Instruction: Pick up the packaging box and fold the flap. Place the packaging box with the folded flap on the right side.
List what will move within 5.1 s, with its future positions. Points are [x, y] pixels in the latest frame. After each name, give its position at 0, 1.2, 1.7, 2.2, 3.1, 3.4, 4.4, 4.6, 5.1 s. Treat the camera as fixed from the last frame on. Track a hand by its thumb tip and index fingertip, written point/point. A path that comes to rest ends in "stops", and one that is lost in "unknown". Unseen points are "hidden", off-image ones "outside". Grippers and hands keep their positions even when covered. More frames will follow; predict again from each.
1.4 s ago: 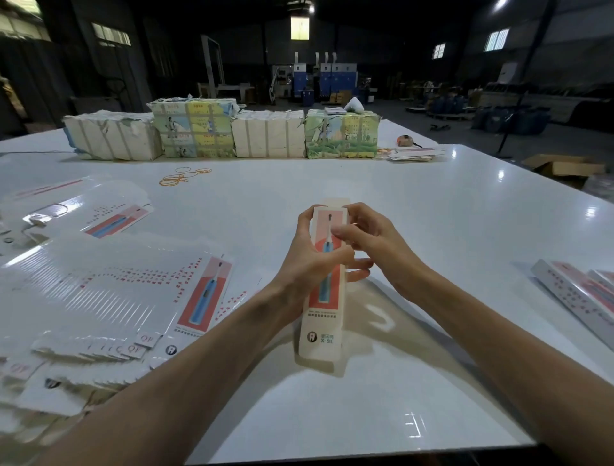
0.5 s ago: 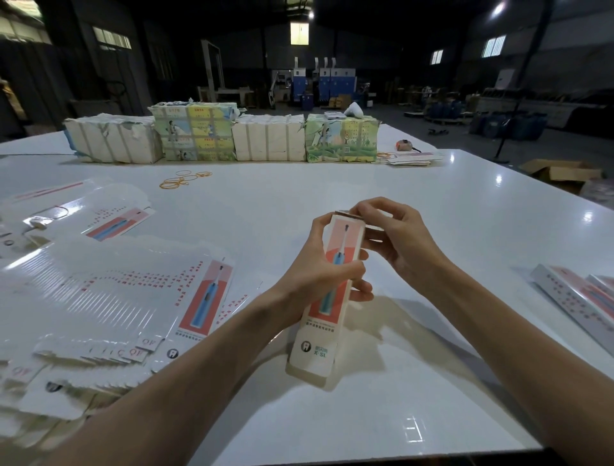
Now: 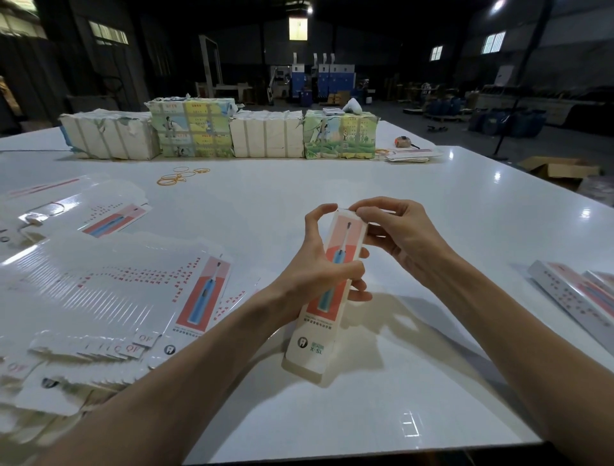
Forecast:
white and red toothbrush box: [327, 290] [341, 267] [491, 264] [565, 308] [555, 292] stops
white and red toothbrush box: [198, 301] [198, 301] [198, 301] [198, 301] [198, 301] [198, 301] [194, 301] [192, 301] [220, 264]
left hand: [366, 272]/[340, 208] [321, 227]/[324, 216] [355, 279]/[370, 285] [351, 277]/[368, 284] [302, 243]/[298, 240] [241, 288]/[202, 265] [228, 279]/[183, 231] [228, 278]/[180, 249] [245, 224]/[227, 233]
right hand: [361, 211]/[353, 215] [312, 249]/[317, 220] [451, 260]/[460, 225] [535, 285]/[534, 265] [353, 243]/[348, 248] [353, 244]/[346, 250] [352, 245]/[343, 252] stops

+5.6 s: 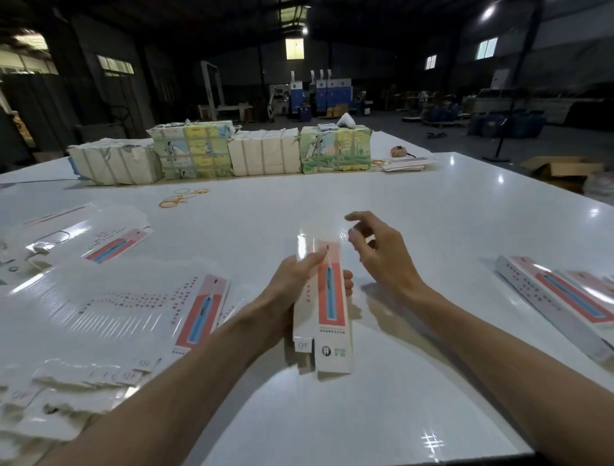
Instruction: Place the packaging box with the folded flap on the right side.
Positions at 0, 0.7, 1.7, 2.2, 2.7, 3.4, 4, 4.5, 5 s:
white and red toothbrush box: [325, 303] [312, 297] [312, 287] [313, 283] [309, 303] [310, 305] [311, 302] [305, 300] [328, 297]
left hand: [325, 250]/[332, 267] [311, 227]/[346, 261] unknown
right hand: [353, 229]/[346, 221] [336, 232]/[332, 240] [324, 232]/[327, 212] [323, 232]/[326, 202] [343, 219]/[335, 216] [340, 221]/[330, 225] [342, 226]/[329, 224] [332, 231]/[326, 228] [332, 235]/[337, 224]

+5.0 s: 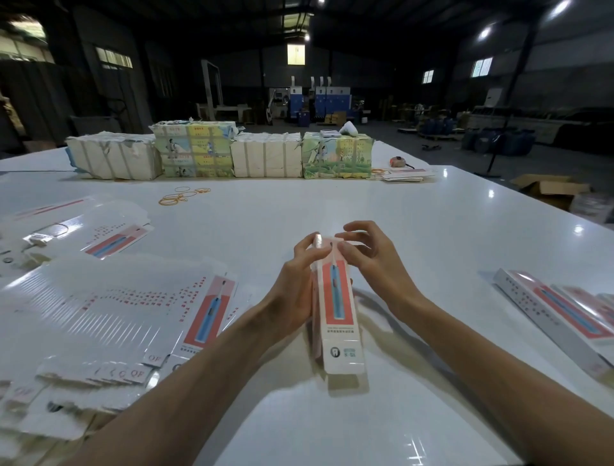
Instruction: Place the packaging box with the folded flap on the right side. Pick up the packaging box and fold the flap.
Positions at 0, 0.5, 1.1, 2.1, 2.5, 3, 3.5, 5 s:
white and red toothbrush box: [336, 303] [371, 265] [560, 327] [560, 313] stops
white and red toothbrush box: [203, 319] [203, 319] [203, 319] [206, 320] [207, 320] [289, 280] [325, 310] [329, 305]
left hand: [335, 247]/[331, 240] [328, 244]/[326, 241] [340, 282]/[358, 282] [248, 285]/[211, 257] [240, 297]/[195, 245] [318, 235]/[313, 239] [342, 260]/[332, 256] [356, 242]/[365, 278]
right hand: [340, 241]/[345, 231] [350, 260]/[354, 245] [515, 302]/[517, 280] [359, 267]/[359, 275] [357, 266]/[353, 274] [358, 253]/[351, 259] [342, 251]/[331, 243] [352, 243]/[346, 249]

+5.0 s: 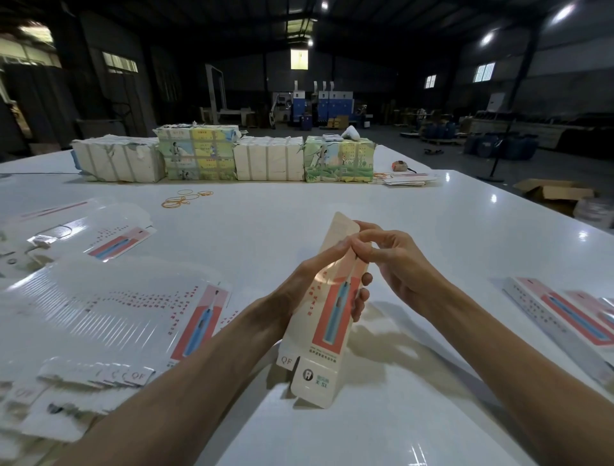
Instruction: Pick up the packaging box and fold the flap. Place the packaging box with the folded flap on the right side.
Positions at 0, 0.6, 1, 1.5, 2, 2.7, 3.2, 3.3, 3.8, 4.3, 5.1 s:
white and red toothbrush box: [329, 309] [330, 308] [322, 300] [340, 291] [330, 297] [329, 314] [329, 317] [328, 316] [327, 315] [323, 312] [398, 272]
left hand: [356, 246]/[366, 282] [369, 249]/[364, 282] [307, 222]/[349, 260] [372, 272]/[330, 214] [361, 281]/[323, 224] [369, 289]/[344, 239] [370, 292]/[345, 236] [369, 293]/[342, 235] [367, 293]/[341, 232] [360, 283]/[335, 237] [342, 249]/[335, 236]
right hand: [353, 247]/[347, 253] [357, 238]/[347, 249] [335, 248]/[342, 226] [347, 237]/[362, 211] [337, 243]/[339, 226] [361, 237]/[354, 229] [362, 234]/[356, 238] [362, 236]/[354, 236] [361, 241]/[348, 237] [348, 243]/[341, 241] [377, 273]/[383, 239]

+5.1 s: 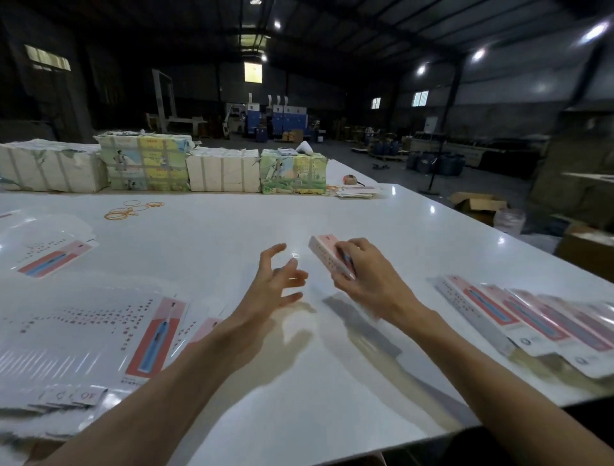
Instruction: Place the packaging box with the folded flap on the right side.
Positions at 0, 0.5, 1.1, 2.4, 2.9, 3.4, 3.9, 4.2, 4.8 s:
white and red toothbrush box: [347, 274] [479, 318] [446, 306] hidden hidden hidden hidden hidden hidden
white and red toothbrush box: [150, 346] [150, 346] [150, 346] [270, 287] [294, 318] [293, 316] [290, 312] [285, 313] [284, 307]
left hand: [297, 255]/[290, 244] [301, 291]/[317, 285] [281, 286]/[294, 281] [285, 247]/[283, 262] [300, 270]/[300, 282] [313, 272]/[322, 292] [316, 274]/[323, 293] [314, 273]/[322, 293] [298, 246]/[312, 285]
right hand: [330, 277]/[334, 246] [455, 301]/[454, 283] [309, 270]/[314, 279] [320, 253]/[313, 255] [301, 262]/[296, 254] [309, 253]/[308, 259] [313, 247]/[308, 257] [314, 245]/[307, 256] [310, 239]/[306, 251]

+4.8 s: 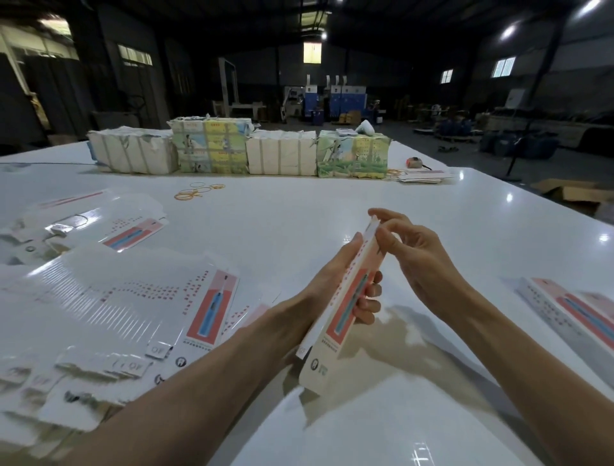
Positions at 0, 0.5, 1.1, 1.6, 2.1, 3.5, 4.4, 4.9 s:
white and red toothbrush box: [343, 304] [349, 299] [342, 309] [342, 316] [340, 316] [339, 316] [391, 304] [567, 336]
left hand: [361, 236]/[374, 281] [333, 234]/[327, 226] [378, 284]/[349, 237] [382, 292]/[359, 242] [378, 289]/[355, 241] [379, 292]/[355, 240] [358, 239]/[373, 247] [390, 284]/[399, 277]
right hand: [375, 229]/[370, 242] [363, 242]/[370, 219] [360, 249]/[355, 245] [380, 237]/[367, 234] [379, 238]/[364, 242] [368, 250]/[357, 247] [363, 277]/[371, 272] [545, 316]/[550, 296]

